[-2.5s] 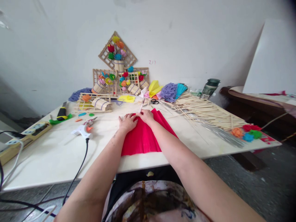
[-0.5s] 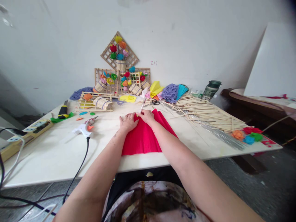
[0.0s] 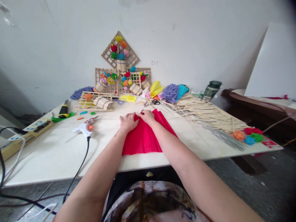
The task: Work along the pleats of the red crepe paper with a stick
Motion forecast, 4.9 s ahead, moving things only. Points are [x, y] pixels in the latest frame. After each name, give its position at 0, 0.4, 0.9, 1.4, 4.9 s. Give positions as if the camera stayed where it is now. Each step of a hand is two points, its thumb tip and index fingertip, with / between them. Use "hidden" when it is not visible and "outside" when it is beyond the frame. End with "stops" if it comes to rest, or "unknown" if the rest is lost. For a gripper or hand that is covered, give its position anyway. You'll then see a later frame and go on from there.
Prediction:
purple yarn bundle: [170, 93] [170, 93] [170, 93] [170, 93] [162, 91]
right hand: [136, 113]/[139, 113] [136, 113]/[139, 114] [136, 113]/[139, 113] [137, 113]/[139, 114] [159, 89]/[160, 90]

